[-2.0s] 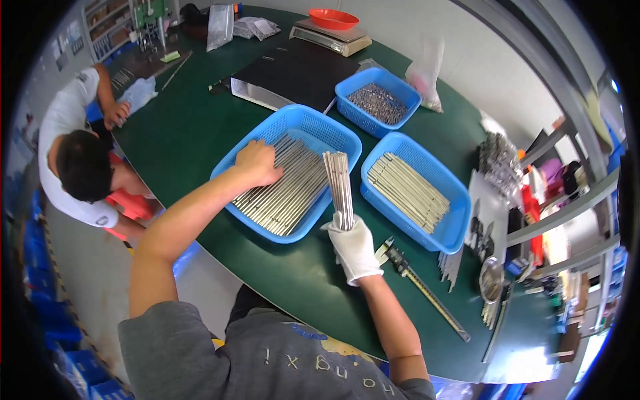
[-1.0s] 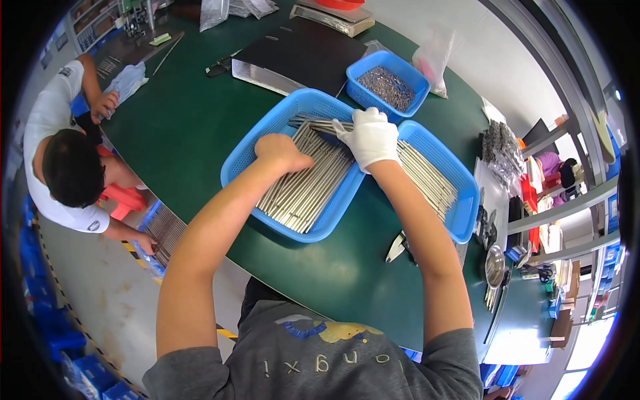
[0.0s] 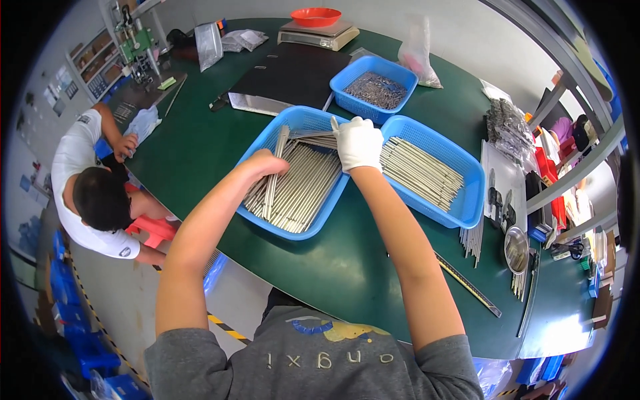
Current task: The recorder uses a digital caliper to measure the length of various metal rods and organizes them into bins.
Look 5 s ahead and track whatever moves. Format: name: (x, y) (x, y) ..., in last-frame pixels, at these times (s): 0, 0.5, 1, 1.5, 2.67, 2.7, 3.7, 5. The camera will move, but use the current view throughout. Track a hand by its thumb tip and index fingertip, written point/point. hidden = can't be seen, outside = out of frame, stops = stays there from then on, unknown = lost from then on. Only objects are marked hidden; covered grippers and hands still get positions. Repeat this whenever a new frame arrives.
bundle of metal rods: (271, 172) (250, 161) (396, 188) (381, 241) (375, 259) (374, 258) (359, 257) (324, 157)
left hand: (284, 170)/(280, 171) (263, 138)/(259, 151) (407, 203)/(403, 192) (387, 259)/(392, 239) (385, 274)/(392, 243) (386, 275)/(392, 246) (385, 254)/(387, 263) (307, 205)/(274, 182)
right hand: (334, 126)/(348, 134) (335, 116)/(349, 128) (368, 153)/(365, 145) (347, 239)/(361, 229) (333, 248)/(336, 229) (335, 247)/(335, 229) (328, 249)/(323, 240) (309, 145)/(327, 139)

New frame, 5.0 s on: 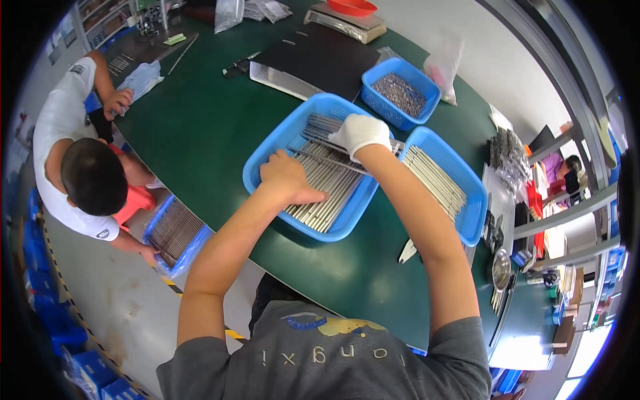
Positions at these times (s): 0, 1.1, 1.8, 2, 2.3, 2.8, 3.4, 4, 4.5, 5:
bundle of metal rods: hidden (289, 177) (259, 158) (265, 183) (342, 204) (390, 264) (400, 258) (383, 260) stops
left hand: (323, 200)/(287, 168) (299, 188)/(283, 175) (247, 178)/(244, 177) (253, 208)/(254, 202) (338, 237)/(339, 229) (381, 277)/(390, 259) (384, 278)/(398, 244) (406, 278)/(419, 256) (419, 273)/(412, 268) (411, 277)/(408, 272)
right hand: (334, 137)/(351, 134) (324, 139)/(348, 126) (337, 135)/(346, 115) (335, 141)/(353, 120) (366, 194)/(368, 180) (365, 266)/(381, 255) (383, 243)/(399, 244) (350, 255)/(354, 235) (339, 254)/(341, 237) (340, 254)/(341, 240)

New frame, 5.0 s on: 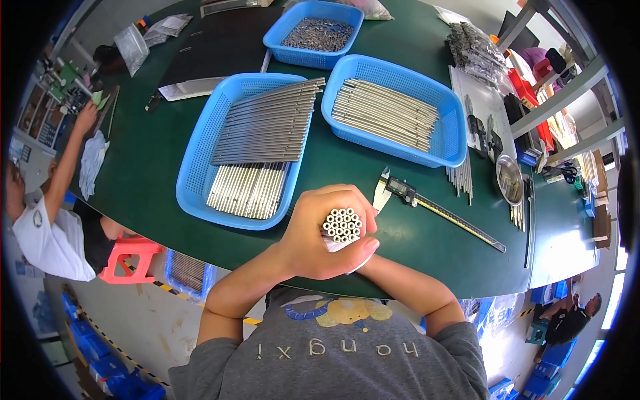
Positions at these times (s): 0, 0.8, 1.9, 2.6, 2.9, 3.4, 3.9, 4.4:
bundle of metal rods: (342, 226) (340, 225) (337, 224) (333, 223) (324, 224) (325, 225) (315, 216) (276, 210)
single metal rod: hidden hidden hidden hidden (347, 214) (349, 208) (351, 201) (225, 105)
left hand: (365, 241)/(358, 236) (344, 210)/(359, 221) (336, 196)/(352, 210) (333, 212)/(344, 205) (329, 210)/(338, 207) (323, 206)/(332, 200) (330, 197)/(342, 190) unknown
right hand: (303, 230)/(301, 214) (297, 222)/(301, 210) (299, 221)/(300, 211) (297, 221)/(302, 215) (293, 221)/(302, 219) (293, 219)/(302, 217) (295, 220)/(304, 218) (282, 217)/(287, 213)

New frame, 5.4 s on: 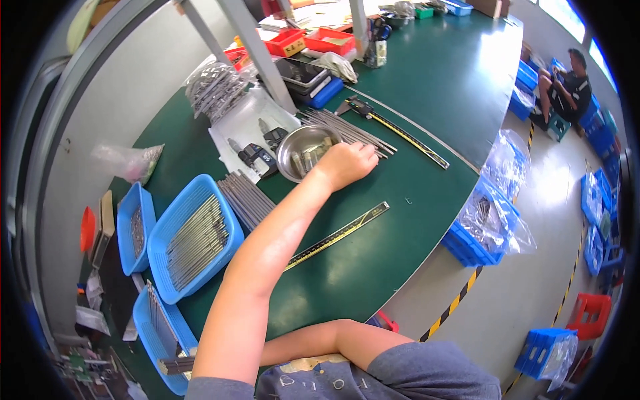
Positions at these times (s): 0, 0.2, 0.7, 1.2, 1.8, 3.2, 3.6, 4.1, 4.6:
bundle of metal rods: (180, 365) (183, 359) (205, 326) (166, 313) hidden hidden hidden hidden hidden
bundle of metal rods: hidden hidden hidden hidden hidden (183, 351) (178, 364) (186, 371) (184, 380)
left hand: (365, 164)/(365, 161) (362, 174)/(364, 164) (92, 304)/(91, 300) (182, 359)/(186, 360) (209, 356)/(196, 360) (193, 364)/(189, 363) (189, 389)/(189, 386) (194, 397)/(195, 394) (196, 399)/(196, 399)
right hand: (207, 370)/(197, 364) (210, 369)/(200, 361) (209, 347)/(214, 348) (161, 314)/(165, 303) (162, 328)/(159, 307) (168, 331)/(163, 312) (167, 313)/(161, 308) (177, 344)/(177, 342) (188, 370)/(176, 372)

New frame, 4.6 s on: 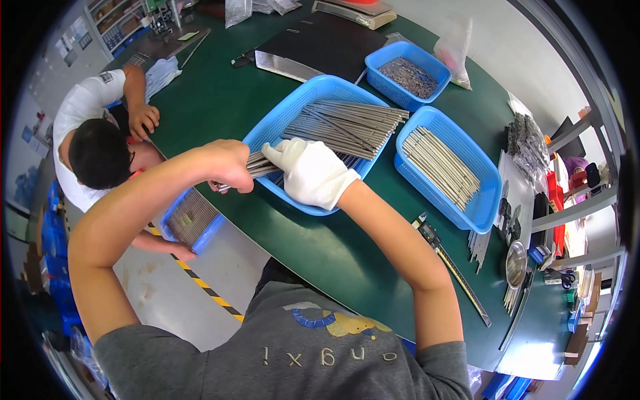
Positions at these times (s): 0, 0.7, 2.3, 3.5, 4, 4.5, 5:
bundle of metal rods: (262, 163) (267, 148) (395, 221) (392, 238) (393, 234) (393, 235) (384, 240)
left hand: (237, 186)/(230, 183) (241, 89)/(265, 125) (425, 245)/(416, 229) (414, 256)/(408, 245) (411, 252)/(418, 242) (416, 227)/(419, 243) (415, 204)/(419, 246)
right hand: (287, 170)/(271, 149) (276, 159)/(274, 149) (356, 225)/(356, 208) (347, 231)/(356, 215) (362, 224)/(363, 219) (391, 221)/(399, 225) (355, 211)/(353, 205)

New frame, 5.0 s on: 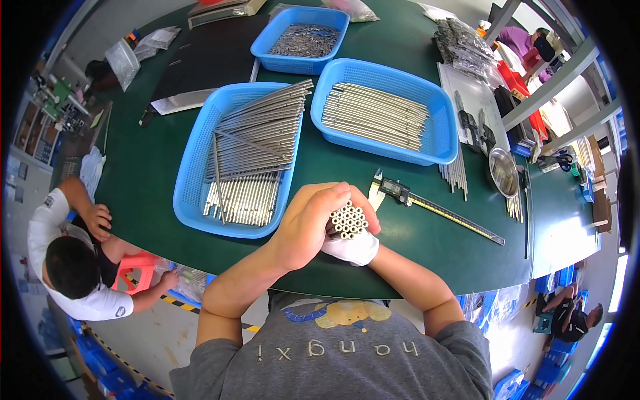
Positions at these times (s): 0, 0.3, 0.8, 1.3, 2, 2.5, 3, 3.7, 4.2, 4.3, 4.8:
bundle of metal rods: (347, 221) (377, 209) (377, 199) (376, 190) (274, 119) (264, 105) hidden hidden hidden hidden hidden
bundle of metal rods: (245, 200) (245, 200) (245, 200) (245, 200) (245, 200) (245, 200) (235, 208) (236, 211) (242, 210) stops
few loose metal rods: hidden hidden hidden hidden hidden hidden hidden (288, 140) (283, 133) (282, 132) (278, 131)
left hand: (342, 188)/(372, 224) (359, 183)/(391, 210) (245, 164)/(246, 154) (277, 161)/(268, 153) (278, 170)/(268, 138) (273, 162)/(270, 140) (268, 165)/(259, 138) (272, 169)/(266, 147) (273, 156)/(277, 146) stops
right hand: (314, 198)/(309, 195) (324, 215)/(321, 215) (326, 205)/(331, 204) (331, 217)/(341, 211) (301, 136)/(307, 132) (258, 108)/(272, 86) (263, 190)/(253, 184) (245, 205)/(229, 204) (271, 197)/(228, 189) (264, 197)/(225, 191) (266, 195)/(249, 196)

